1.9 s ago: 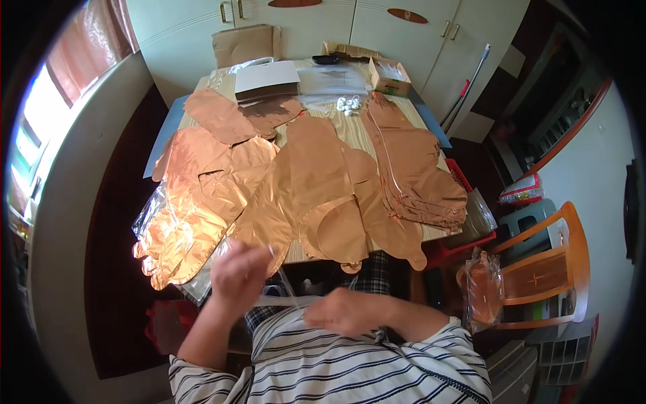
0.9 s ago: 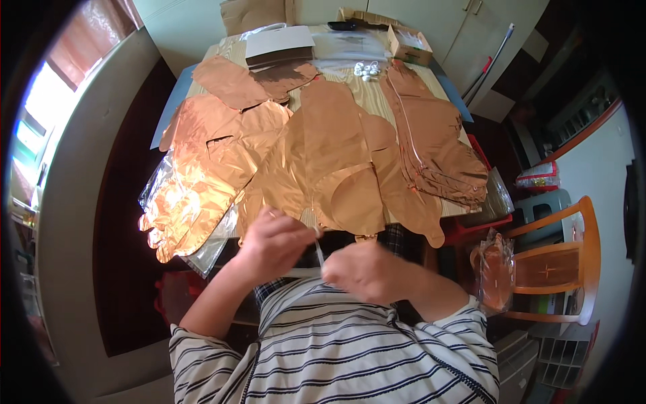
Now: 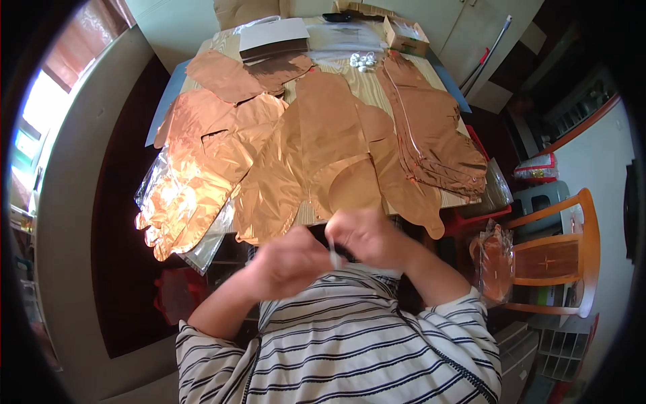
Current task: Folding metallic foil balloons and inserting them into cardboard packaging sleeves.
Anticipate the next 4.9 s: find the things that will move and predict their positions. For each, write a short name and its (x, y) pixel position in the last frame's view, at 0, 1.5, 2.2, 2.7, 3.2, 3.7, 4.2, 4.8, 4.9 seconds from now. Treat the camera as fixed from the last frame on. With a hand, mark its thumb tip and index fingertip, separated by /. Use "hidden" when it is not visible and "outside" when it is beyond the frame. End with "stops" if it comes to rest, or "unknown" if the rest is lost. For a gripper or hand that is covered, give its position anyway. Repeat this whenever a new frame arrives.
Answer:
white ribbon: (335, 259) hidden (315, 218) (326, 248) (318, 218) (330, 239) (328, 235) (323, 233) (329, 235)
left hand: (322, 270)/(335, 265) (320, 262)/(338, 256) (308, 233)/(321, 226) (320, 257)/(331, 249) (311, 227)/(322, 219) (322, 249)/(331, 240) (320, 246)/(326, 239) (320, 246)/(328, 232) (324, 253)/(329, 239)
right hand: (330, 238)/(336, 244) (335, 260)/(340, 260) (328, 262)/(334, 263) (327, 244)/(334, 247) (320, 256)/(324, 255) (327, 229)/(336, 231) (326, 248)/(342, 247) (328, 246)/(338, 247) (332, 245)/(346, 247)

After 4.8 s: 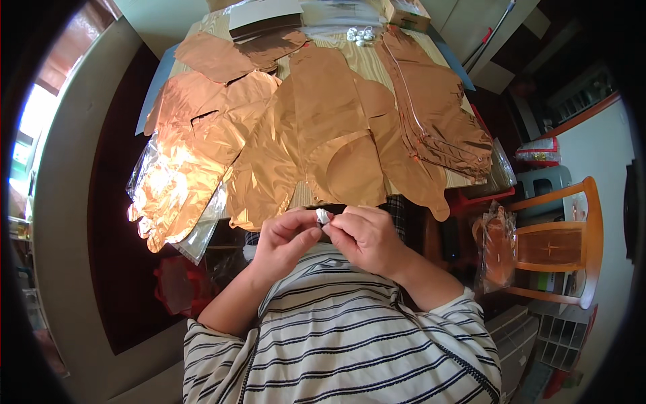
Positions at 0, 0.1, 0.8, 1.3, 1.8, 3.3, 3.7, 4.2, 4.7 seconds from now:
white ribbon: (322, 216) (328, 218) (335, 234) (351, 232) (371, 59) hidden hidden hidden hidden
white ribbon: hidden hidden hidden hidden hidden (309, 239) (309, 238) (305, 243) (296, 252)
left hand: (319, 231)/(327, 215) (323, 237)/(328, 222) (335, 236)/(340, 243) (342, 233)/(349, 230) (317, 189)/(328, 180) (300, 242)/(301, 237) (298, 238)/(300, 237) (299, 250)/(299, 247) (277, 260)/(281, 257)
right hand: (327, 231)/(338, 231) (332, 229)/(347, 231) (340, 239)/(333, 230) (356, 235)/(354, 220) (369, 56)/(372, 56) (319, 239)/(317, 237) (319, 234)/(319, 233) (307, 241)/(309, 241) (311, 249)/(309, 243)

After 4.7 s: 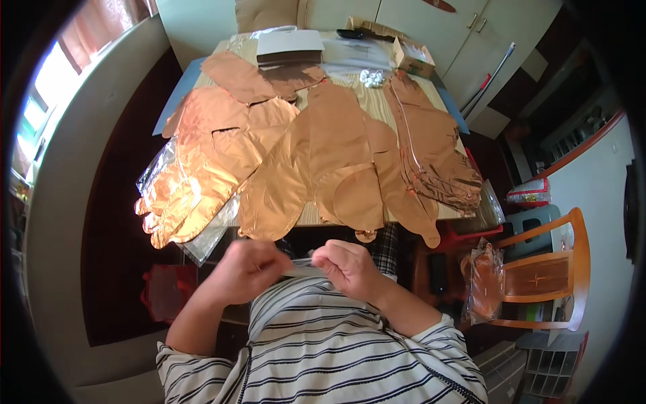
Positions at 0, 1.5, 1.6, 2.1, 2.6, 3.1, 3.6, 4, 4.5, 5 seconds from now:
white ribbon: (301, 263) (320, 265) (311, 253) (328, 265) (343, 278) (343, 274) (329, 257) (316, 245) (327, 263) (339, 276)
left hand: (282, 269)/(286, 267) (315, 279)/(327, 274) (308, 270)/(321, 263) (317, 269)/(330, 266) (321, 274)/(338, 270) (322, 267)/(332, 265) (313, 261)/(327, 255) (312, 263)/(327, 258) (316, 268)/(331, 265) (323, 271)/(333, 268)
right hand: (316, 260)/(314, 256) (326, 284)/(329, 283) (323, 275)/(331, 274) (332, 259)/(337, 260) (337, 261)/(344, 262) (337, 249)/(340, 254) (329, 279)/(333, 276) (328, 284)/(334, 284) (332, 268)/(339, 268) (332, 256)/(337, 258)

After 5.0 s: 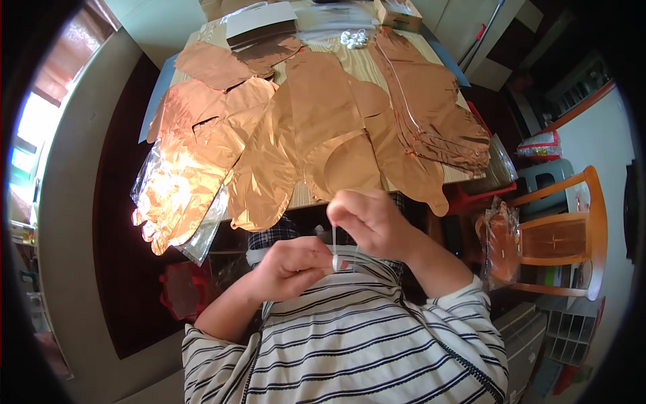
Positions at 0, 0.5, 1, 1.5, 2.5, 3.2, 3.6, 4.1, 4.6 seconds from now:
white ribbon: (336, 263) (320, 234) (305, 212) (327, 235) (344, 237) (361, 57) hidden hidden hidden
left hand: (320, 258)/(330, 254) (313, 236)/(323, 229) (306, 226)/(316, 215) (330, 243)/(331, 238) (335, 230)/(343, 233) (306, 221)/(321, 214) (305, 264)/(315, 260) (303, 250)/(303, 242) (295, 238)/(296, 237)
right hand: (324, 243)/(332, 243) (321, 245)/(329, 245) (316, 240)/(324, 240) (326, 227)/(340, 232) (348, 241)/(349, 227) (368, 50)/(371, 54) (379, 124)/(381, 122) (319, 243)/(321, 239) (315, 247)/(315, 242)

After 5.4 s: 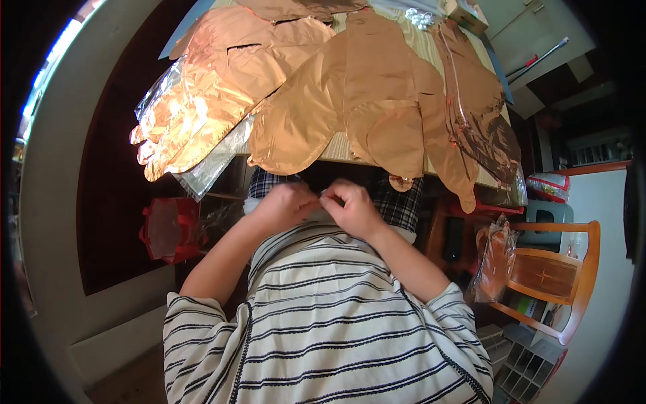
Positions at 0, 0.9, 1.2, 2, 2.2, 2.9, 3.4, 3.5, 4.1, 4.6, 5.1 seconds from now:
white ribbon: (320, 199) (357, 232) (353, 223) (362, 227) (358, 217) (342, 170) (337, 163) (372, 224) (352, 197) (364, 236) (374, 239)
left hand: (313, 207)/(314, 202) (328, 233)/(339, 236) (330, 234)/(347, 230) (337, 228)/(361, 226) (331, 216)/(351, 212) (332, 189)/(352, 181) (334, 190)/(356, 183) (345, 213)/(364, 210) (341, 217)/(360, 212) (346, 232)/(362, 230) (345, 228)/(360, 225)
right hand: (324, 199)/(325, 195) (355, 227)/(359, 226) (358, 215)/(358, 211) (361, 203)/(366, 205) (351, 222)/(354, 216) (356, 236)/(360, 236) (358, 231)/(363, 232) (370, 206)/(373, 209) (367, 215)/(370, 215) (374, 201)/(378, 207) (367, 201)/(372, 203)

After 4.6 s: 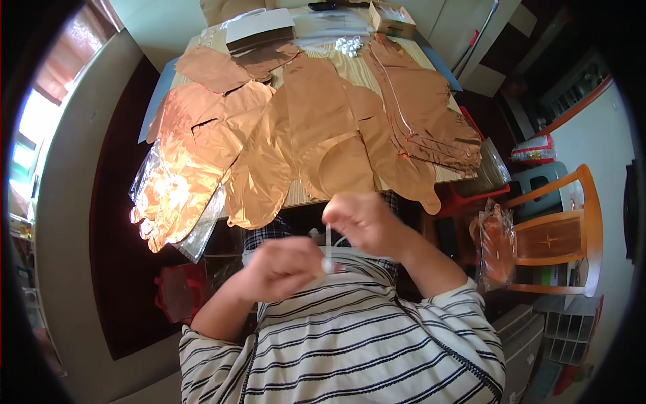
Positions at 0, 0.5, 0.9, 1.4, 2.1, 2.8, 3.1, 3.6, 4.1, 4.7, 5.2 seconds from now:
white ribbon: (328, 265) (338, 266) (296, 215) (298, 217) (316, 233) (328, 243) (339, 230) (362, 77) (350, 60) stops
left hand: (314, 265)/(325, 260) (313, 262)/(322, 257) (304, 241)/(311, 234) (307, 242)/(311, 237) (314, 240)/(319, 241) (318, 243)/(327, 247) (332, 231)/(340, 236) (303, 195)/(318, 175) (294, 213)/(307, 195) (286, 246)/(285, 239) (295, 248)/(295, 246)
right hand: (325, 235)/(332, 239) (321, 236)/(328, 236) (319, 256)/(323, 253) (315, 248)/(321, 244) (317, 231)/(321, 251) (335, 251)/(327, 236) (344, 238)/(345, 224) (360, 75)/(362, 75) (364, 53)/(366, 56) (327, 241)/(329, 237) (308, 240)/(308, 238)

